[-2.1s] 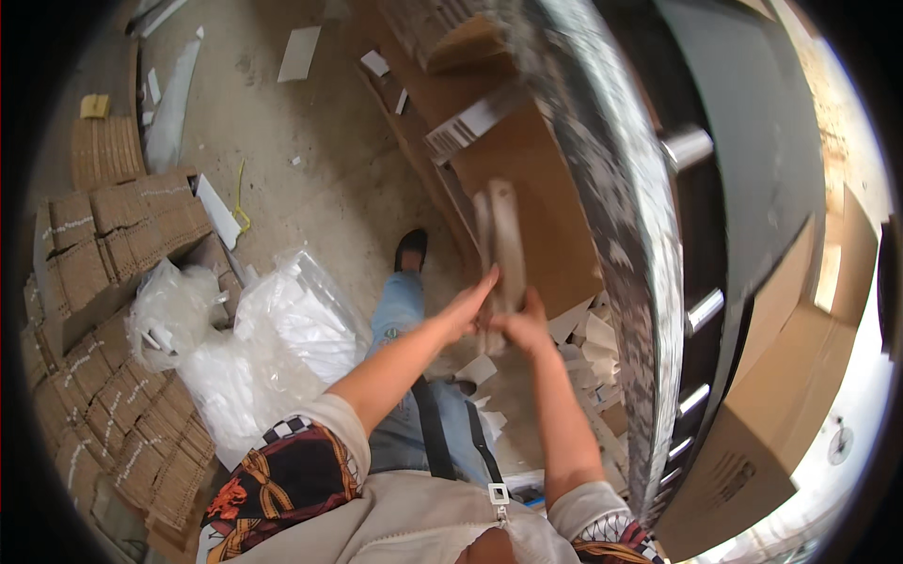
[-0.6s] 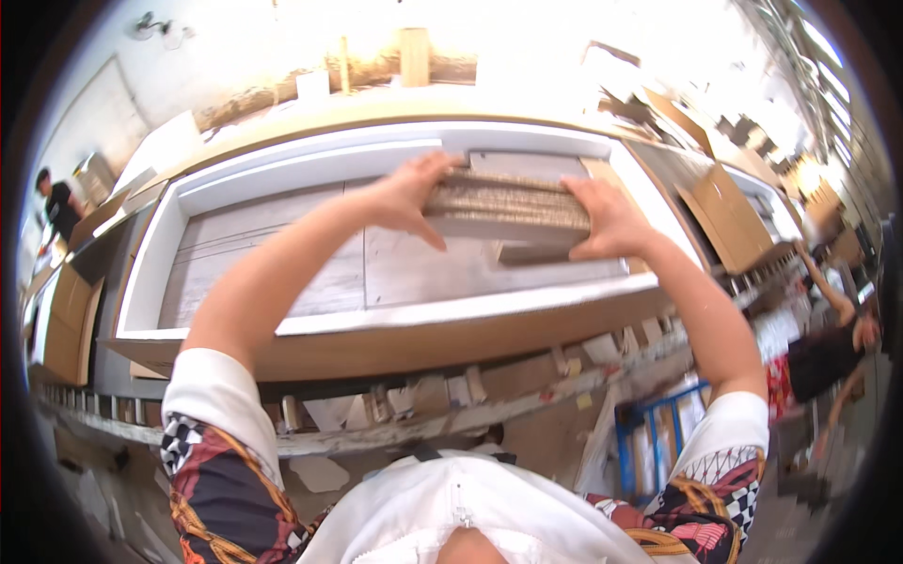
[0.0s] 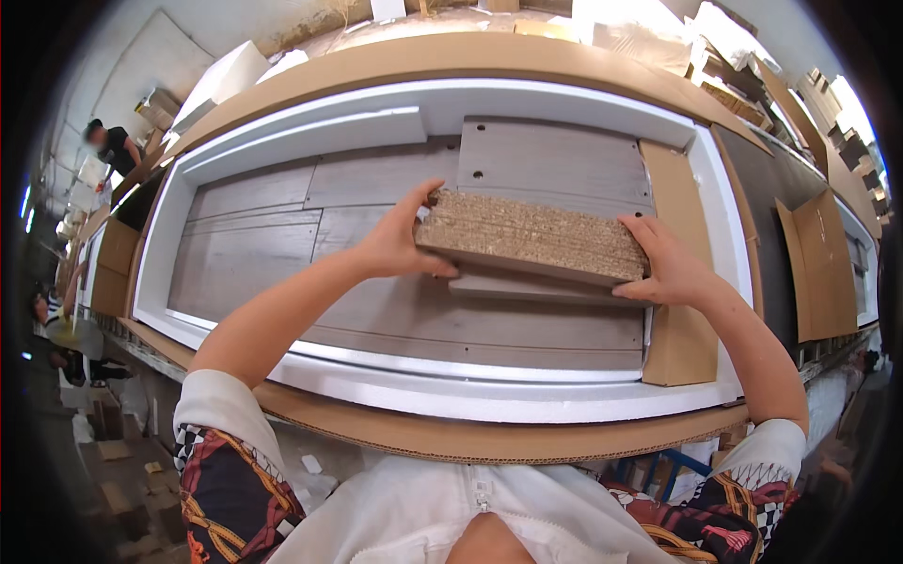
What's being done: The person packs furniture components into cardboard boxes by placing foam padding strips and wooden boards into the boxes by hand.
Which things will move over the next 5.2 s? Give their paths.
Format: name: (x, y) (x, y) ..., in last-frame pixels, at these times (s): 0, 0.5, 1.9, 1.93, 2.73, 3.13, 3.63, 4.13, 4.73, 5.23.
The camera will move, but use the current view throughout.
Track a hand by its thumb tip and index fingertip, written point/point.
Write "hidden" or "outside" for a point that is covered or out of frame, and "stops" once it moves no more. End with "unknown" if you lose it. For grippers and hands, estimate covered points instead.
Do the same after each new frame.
stack of narrow wooden boards: (531, 243) (537, 329) (540, 307) (536, 308) hidden hidden hidden hidden hidden hidden
left hand: (450, 280)/(444, 185) (435, 331)/(431, 291) (311, 288)/(327, 287) (284, 311)/(303, 305) (299, 549)/(300, 545) outside (318, 553)/(325, 553) outside outside outside
right hand: (626, 293)/(624, 219) (657, 365)/(636, 307) (578, 330)/(564, 272) (571, 327)/(558, 271) (551, 296)/(557, 281) (533, 241)/(534, 217) (189, 433)/(183, 412) (164, 410)/(164, 407) (237, 500)/(237, 504) (241, 496)/(241, 493)

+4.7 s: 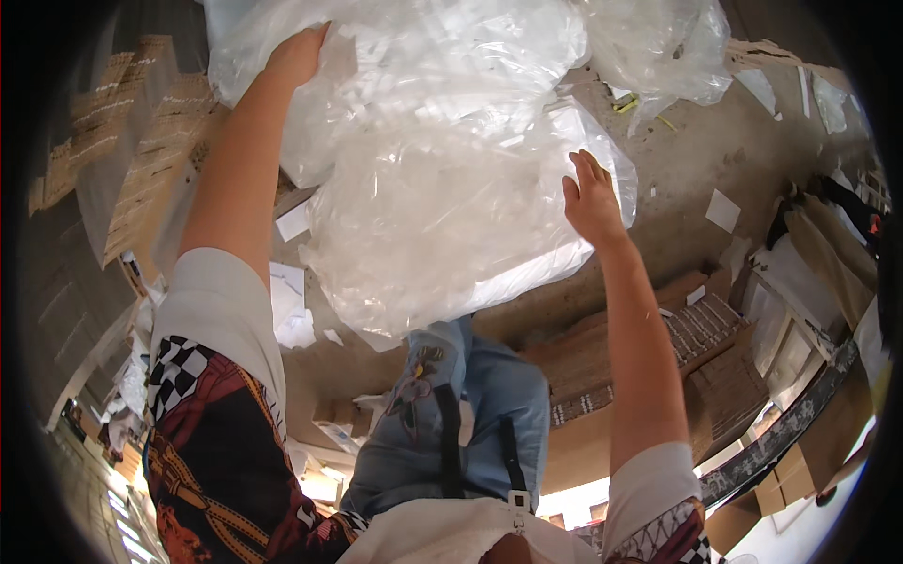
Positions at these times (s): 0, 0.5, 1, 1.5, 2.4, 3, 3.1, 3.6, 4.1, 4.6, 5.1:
small white foam block: hidden (247, 85) (456, 246) (595, 148) (710, 255) outside outside outside outside outside outside
long thin white foam strip: hidden hidden (561, 140) (682, 214) (693, 136) outside outside outside outside outside outside
white foam strip: hidden hidden hidden hidden (672, 348) outside outside outside outside outside outside
left hand: (311, 43)/(327, 23) (233, 106)/(224, 87) (431, 291)/(433, 270) (568, 220)/(570, 191) (634, 347)/(631, 286) outside outside outside outside outside outside
right hand: (566, 187)/(568, 161) (521, 287)/(522, 294) (485, 172)/(493, 155) (629, 127)/(618, 110) (712, 281)/(713, 270) outside outside outside outside outside outside

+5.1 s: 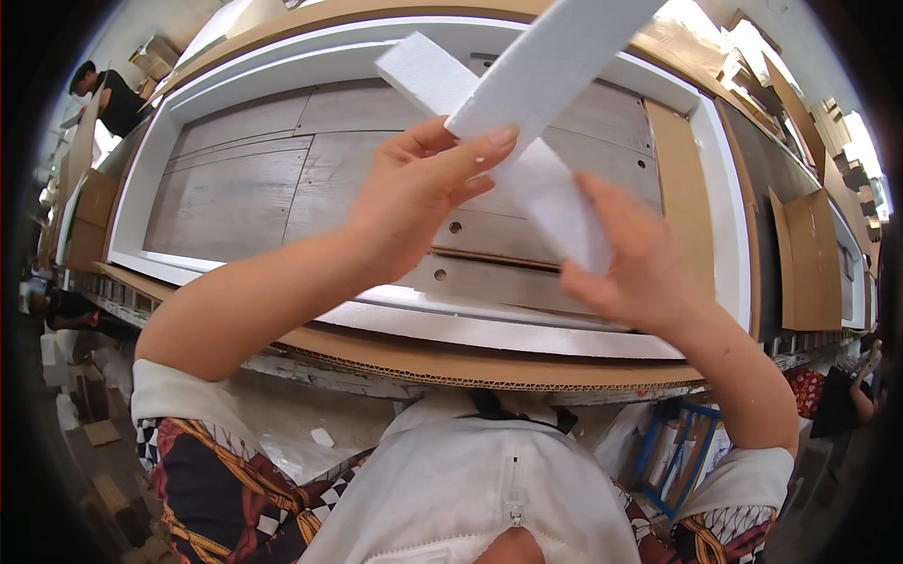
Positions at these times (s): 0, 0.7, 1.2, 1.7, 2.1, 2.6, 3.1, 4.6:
long thin white foam strip: (564, 56) (474, 128) (506, 318) (487, 328) (494, 321) (520, 298) hidden hidden
white foam strip: (508, 152) (503, 281) (511, 283) (511, 283) (511, 283) (511, 283) (511, 283) hidden
left hand: (485, 129)/(490, 128) (376, 215)/(373, 206) (382, 312)/(382, 292) (379, 312)/(371, 306) (387, 290)/(363, 273) (435, 221)/(406, 249) (431, 203)/(410, 204) (84, 486)/(89, 480)
right hand: (581, 271)/(589, 189) (607, 320)/(609, 293) (641, 344)/(630, 305) (611, 339)/(603, 324) (643, 326)/(640, 320) (703, 357)/(707, 349) (679, 358)/(682, 352) (145, 393)/(141, 391)

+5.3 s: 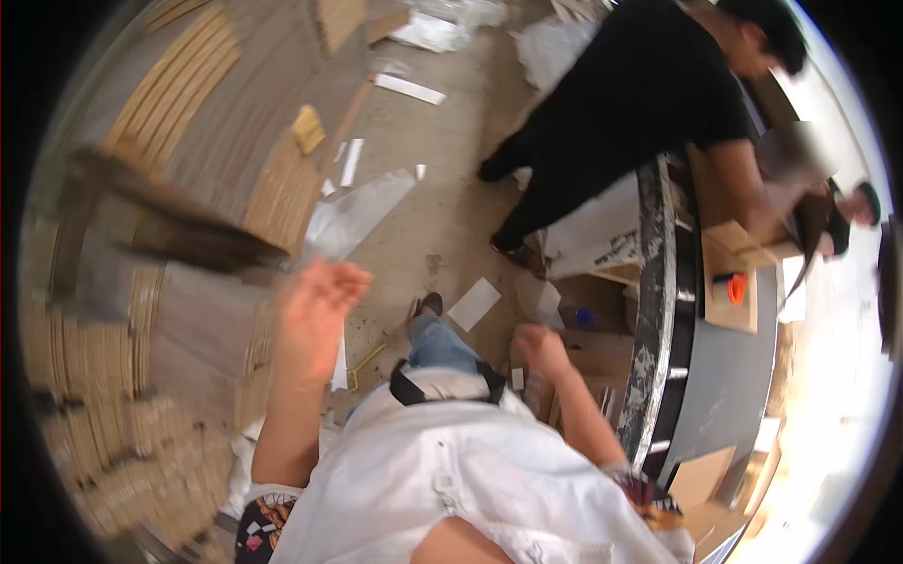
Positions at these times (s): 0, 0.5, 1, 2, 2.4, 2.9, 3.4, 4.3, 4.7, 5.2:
thick white foam block: hidden hidden hidden (624, 192) (557, 215) (627, 441) outside outside outside outside
left hand: (308, 265)/(323, 290) (384, 117)/(392, 127) (420, 201)/(424, 211) (429, 206)/(431, 213) (541, 224)/(527, 225) (589, 443)/(604, 456) outside outside (693, 551)/(706, 548) (696, 542)/(707, 542)
right hand: (524, 340)/(527, 328) (599, 245)/(604, 246) (599, 261)/(601, 256) (625, 215)/(616, 220) (540, 285)/(537, 289) (509, 534)/(549, 536) outside outside outside outside

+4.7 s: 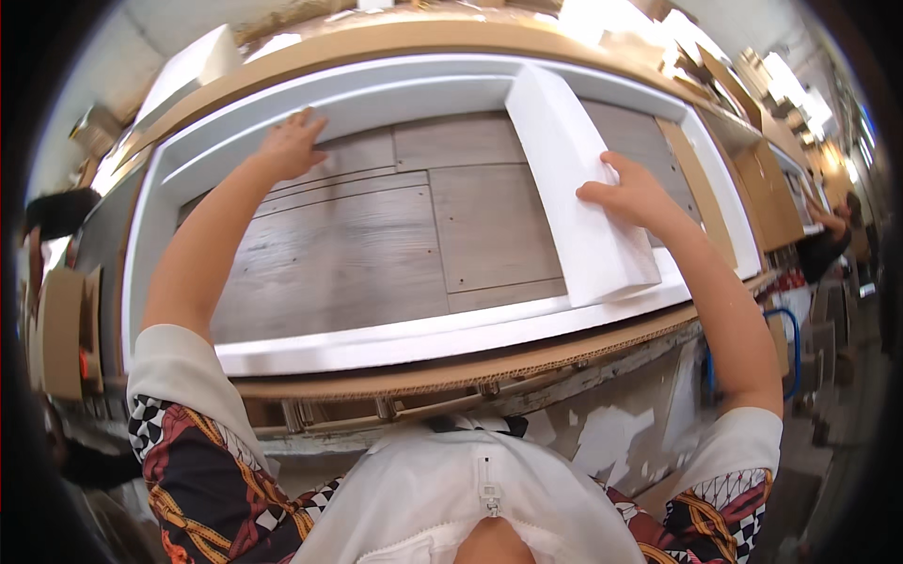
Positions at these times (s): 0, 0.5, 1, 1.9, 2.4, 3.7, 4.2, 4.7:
thick white foam block: (581, 183) (550, 173) (573, 192) hidden hidden hidden hidden hidden
left hand: (318, 163)/(318, 125) (319, 152)/(316, 125) (315, 271)/(297, 226) (313, 542)/(306, 539) outside unknown
right hand: (591, 186)/(609, 165) (572, 226)/(594, 171) (515, 168)/(507, 141) (375, 227)/(359, 206) (187, 502)/(176, 494) outside unknown

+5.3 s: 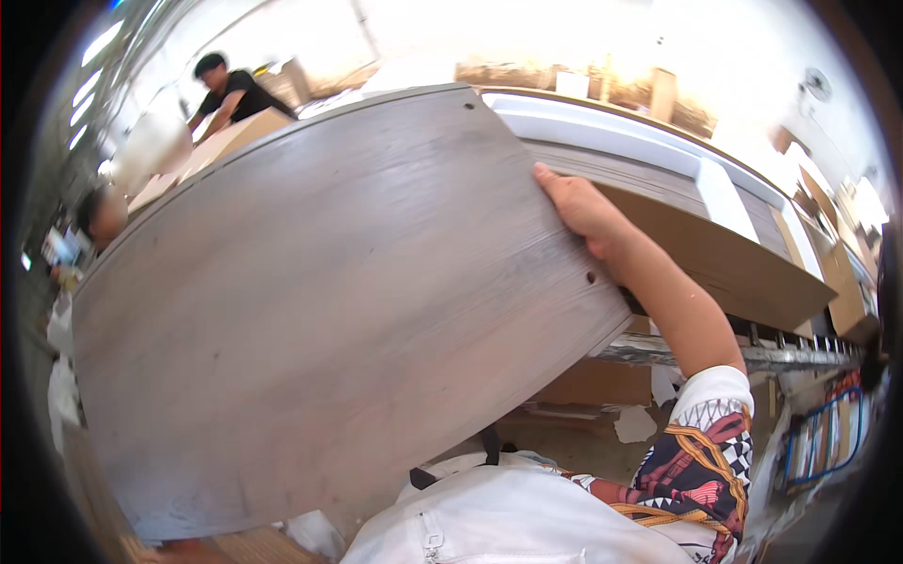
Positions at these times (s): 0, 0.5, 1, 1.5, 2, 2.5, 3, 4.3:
large grey wooden panel: (339, 303) (569, 147) (605, 133) (625, 129) (588, 153) (554, 152) (535, 131) (541, 149)
left hand: (151, 530)/(146, 507) (295, 140)/(295, 142) (419, 96)/(389, 115) (435, 110)/(416, 132) (443, 127)/(428, 147) (446, 128)/(418, 145) (436, 123)/(423, 138) (466, 162)/(451, 147)
right hand: (536, 169)/(524, 202) (722, 170)/(720, 189) (714, 177)/(716, 194) (703, 192)/(710, 201) (738, 193)/(741, 202) (720, 200)/(722, 204) (627, 226)/(606, 189) unknown

